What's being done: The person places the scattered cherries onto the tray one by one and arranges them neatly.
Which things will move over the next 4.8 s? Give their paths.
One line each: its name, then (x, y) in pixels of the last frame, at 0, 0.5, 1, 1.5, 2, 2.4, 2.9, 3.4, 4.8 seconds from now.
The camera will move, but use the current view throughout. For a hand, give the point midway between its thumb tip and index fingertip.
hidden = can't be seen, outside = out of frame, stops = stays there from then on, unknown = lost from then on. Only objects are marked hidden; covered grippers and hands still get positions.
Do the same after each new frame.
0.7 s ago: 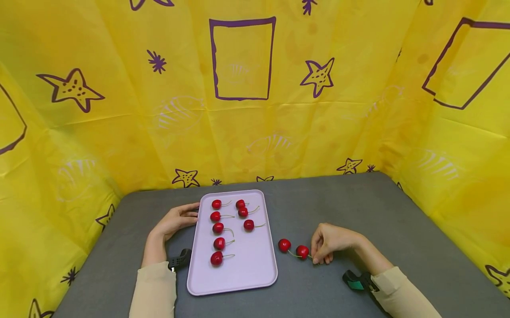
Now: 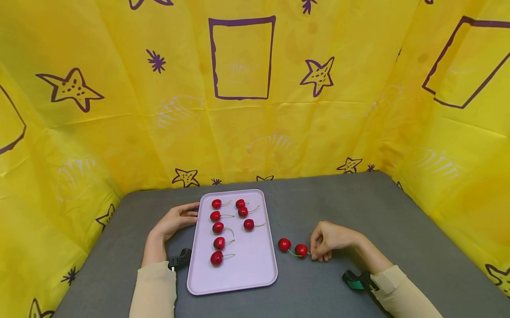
red cherry with stem: (301, 250) (300, 247) (298, 243) (294, 238) (286, 233) (278, 230) (265, 231) (254, 227) (245, 237)
right hand: (312, 262) (312, 257) (310, 253) (305, 247) (297, 243) (288, 239) (275, 238) (263, 235) (253, 241)

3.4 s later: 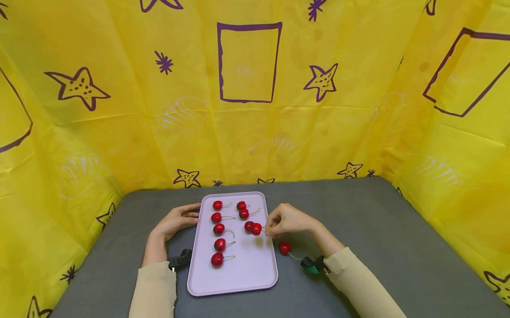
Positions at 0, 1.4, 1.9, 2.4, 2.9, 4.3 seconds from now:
red cherry with stem: (256, 229) (246, 238) stops
right hand: (264, 237) (254, 242) (254, 243) (255, 241) (262, 236) (280, 244)

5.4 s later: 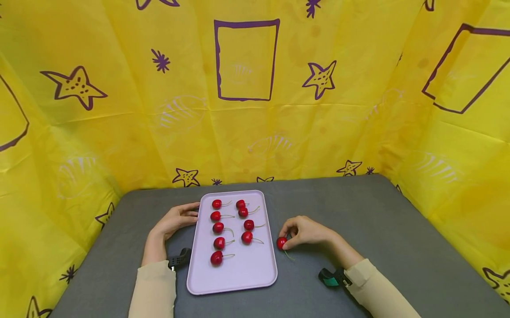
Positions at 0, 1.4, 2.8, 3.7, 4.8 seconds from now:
red cherry with stem: (282, 243) (276, 231) (252, 238) (251, 251) (252, 252)
right hand: (279, 246) (271, 234) (248, 241) (248, 253) (248, 255)

